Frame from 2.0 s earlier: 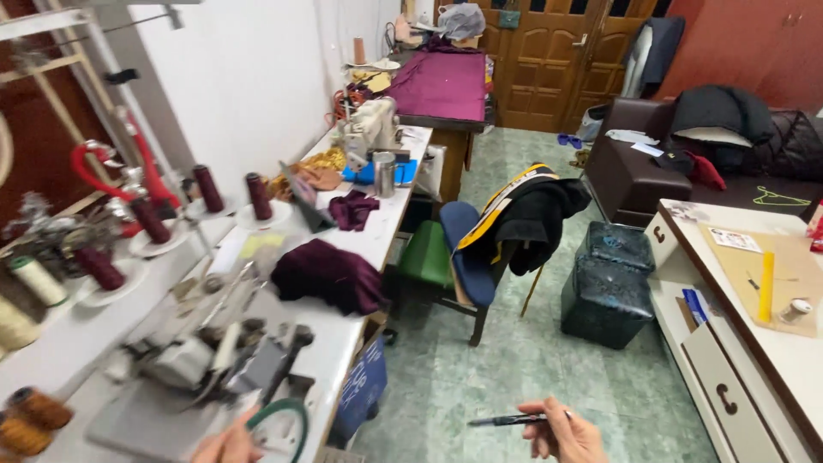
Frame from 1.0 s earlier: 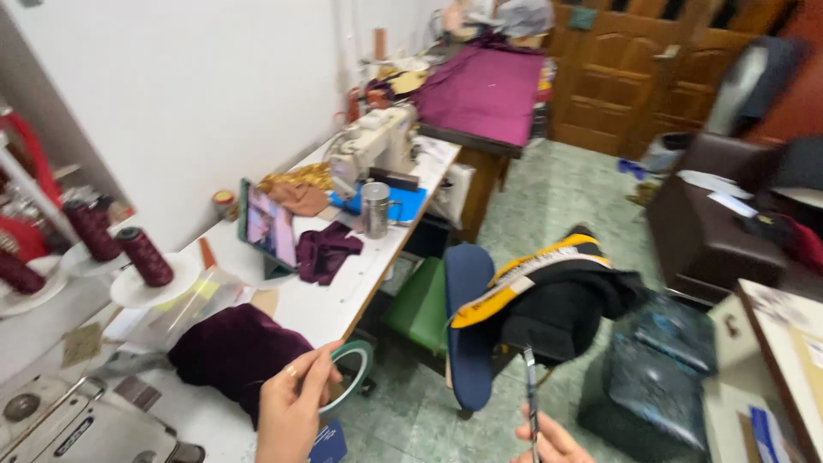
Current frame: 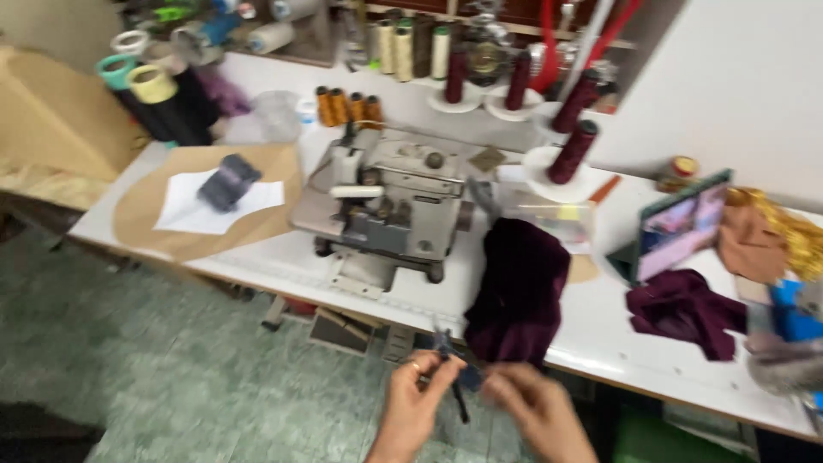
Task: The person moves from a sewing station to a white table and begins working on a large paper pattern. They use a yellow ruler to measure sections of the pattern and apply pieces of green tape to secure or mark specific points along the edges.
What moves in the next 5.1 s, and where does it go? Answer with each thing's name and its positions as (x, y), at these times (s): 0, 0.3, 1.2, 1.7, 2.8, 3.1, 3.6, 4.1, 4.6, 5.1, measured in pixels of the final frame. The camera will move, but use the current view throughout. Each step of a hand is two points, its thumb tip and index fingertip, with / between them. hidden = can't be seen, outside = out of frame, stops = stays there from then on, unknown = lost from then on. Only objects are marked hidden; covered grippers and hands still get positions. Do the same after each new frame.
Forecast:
green tape roll: (446, 360) (326, 342) (331, 279) (389, 265) outside outside hidden hidden hidden hidden
black pen: (451, 377) (336, 353) (331, 293) (388, 282) outside outside hidden hidden hidden hidden
red and blue thread snips: hidden hidden (471, 277) (460, 294) outside outside hidden hidden hidden hidden
left hand: (454, 365)/(462, 366) (334, 341)/(346, 338) (330, 290)/(342, 295) (391, 274)/(401, 285) outside outside unknown
right hand: (493, 383)/(483, 378) (475, 278)/(526, 249) (531, 292)/(548, 246) (463, 295)/(459, 289) outside outside unknown

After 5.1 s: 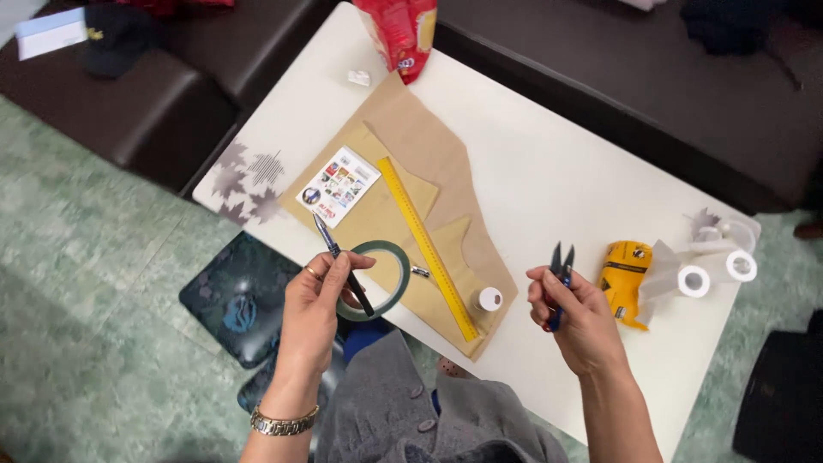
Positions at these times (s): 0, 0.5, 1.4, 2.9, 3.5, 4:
green tape roll: (370, 280) (381, 174) (428, 212) (439, 252) (546, 349) (579, 390)
black pen: (343, 265) (369, 157) (426, 193) (387, 233) (416, 271) (512, 357)
red and blue thread snips: (557, 287) (487, 217) (474, 259) (466, 273) (548, 396) (566, 400)
left hand: (341, 259)/(361, 266) (371, 154)/(374, 167) (430, 190)/(430, 203) (391, 233)/(395, 239) (408, 270)/(411, 283) (506, 357)/(522, 355)
right hand: (545, 272)/(529, 273) (481, 205)/(470, 206) (468, 251)/(463, 246) (455, 258)/(455, 254) (553, 371)/(551, 371) (566, 382)/(567, 381)

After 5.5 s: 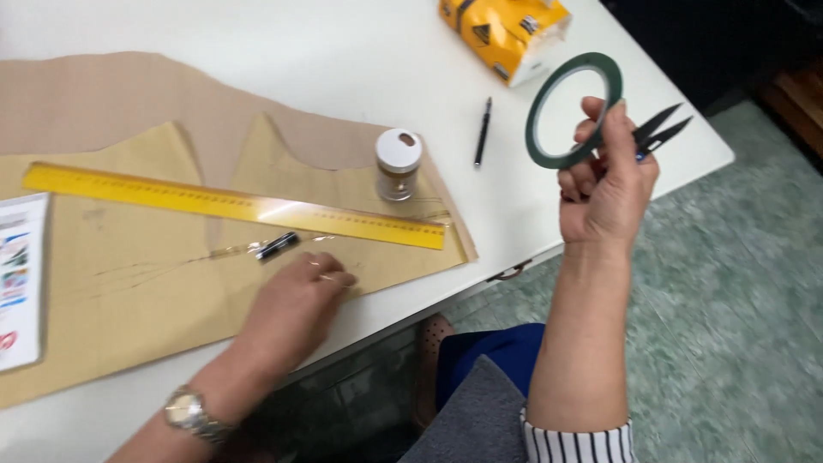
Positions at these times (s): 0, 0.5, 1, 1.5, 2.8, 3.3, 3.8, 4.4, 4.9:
green tape roll: (574, 111) (569, 114) (551, 118) (519, 147) (302, 249) (289, 250) (268, 270) (270, 263) (283, 257)
red and blue thread snips: (642, 144) (628, 143) (612, 140) (603, 151) (401, 217) (371, 221) (353, 232) (358, 231) (377, 224)
left hand: (346, 289)/(353, 279) (441, 264)/(449, 255) (447, 265)/(460, 249) (468, 234)/(478, 206) (264, 238)/(266, 210) (276, 247)/(273, 202) (255, 245)/(275, 255) (247, 234)/(267, 231) (210, 220)/(257, 228)
right hand: (620, 104)/(588, 105) (607, 105)/(577, 110) (584, 110)/(558, 115) (568, 145)/(533, 149) (366, 249)/(342, 243) (328, 256)/(317, 263) (306, 269)/(290, 275) (315, 268)/(300, 275) (339, 262)/(314, 257)

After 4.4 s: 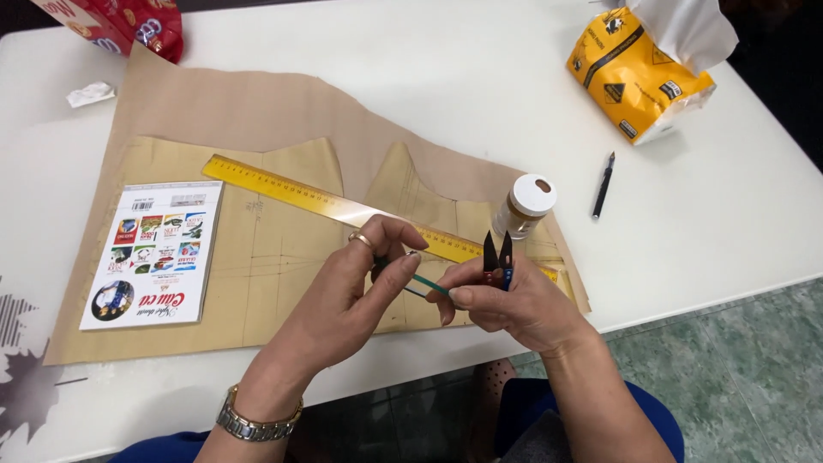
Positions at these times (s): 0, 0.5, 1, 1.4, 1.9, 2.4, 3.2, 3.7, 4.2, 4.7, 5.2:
red and blue thread snips: (496, 269) (517, 266) (485, 272) (500, 267) (488, 267) (507, 261) (493, 270) (518, 267) (505, 270) (500, 269) (498, 267)
left hand: (414, 257)/(422, 255) (385, 239)/(414, 250) (422, 267)/(417, 269) (400, 239)/(415, 267) (424, 263)/(413, 281) (405, 239)/(421, 265) (413, 265)/(428, 249) (390, 261)/(399, 233) (382, 263)/(405, 216) (359, 267)/(409, 216) (374, 266)/(411, 214)
right hand: (454, 296)/(431, 298) (478, 295)/(446, 284) (440, 298)/(421, 294) (454, 292)/(434, 288) (441, 294)/(424, 284) (462, 283)/(440, 274) (446, 293)/(433, 285) (474, 289)/(452, 276) (454, 292)/(436, 292) (452, 287)/(435, 292) (458, 289)/(432, 285)

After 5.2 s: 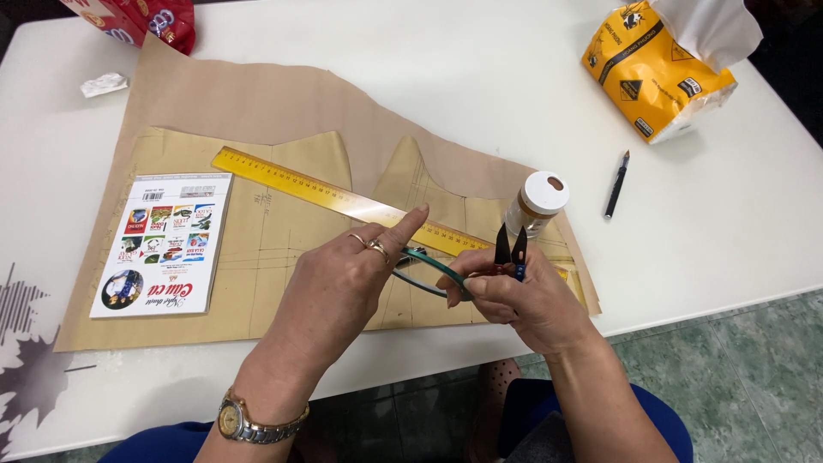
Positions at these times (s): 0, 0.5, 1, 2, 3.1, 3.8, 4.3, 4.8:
green tape roll: (428, 273) (462, 217) (434, 249) (442, 289) (423, 320) (412, 378) (417, 371) (416, 371)
red and blue thread snips: (509, 262) (519, 245) (604, 260) (511, 264) (525, 298) (544, 295) (531, 293) (522, 291)
left hand: (384, 259)/(423, 207) (467, 273)/(458, 238) (431, 256)/(438, 235) (448, 284)/(438, 280) (444, 290)/(433, 276) (455, 265)/(469, 304) (474, 294)/(458, 286) (461, 290)/(452, 295)
right hand: (468, 284)/(442, 279) (467, 247)/(458, 243) (535, 263)/(516, 276) (469, 284)/(462, 287) (465, 294)/(460, 288) (490, 273)/(483, 271) (477, 286)/(478, 288) (468, 285)/(471, 291)

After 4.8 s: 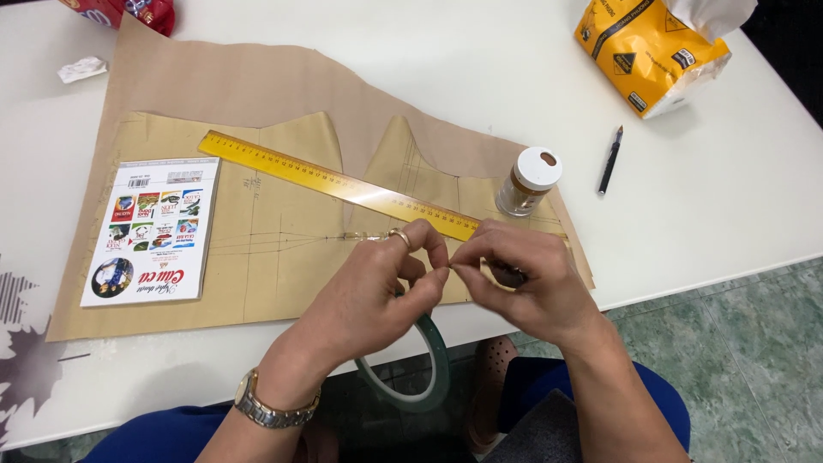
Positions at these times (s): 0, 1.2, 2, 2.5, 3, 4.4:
green tape roll: (403, 354) (412, 347) (348, 385) (354, 393) (439, 400) (459, 341)
red and blue thread snips: (508, 271) hidden (546, 267) (550, 288) (691, 262) (634, 264)
left hand: (447, 272)/(438, 277) (432, 244)/(436, 245) (452, 274)/(466, 289) (469, 291)/(474, 313) (510, 329)/(507, 341) (547, 321)/(561, 277)
right hand: (454, 266)/(456, 273) (436, 270)/(429, 271) (470, 278)/(462, 259) (476, 293)/(473, 291) (640, 254)/(641, 259) (590, 265)/(592, 272)

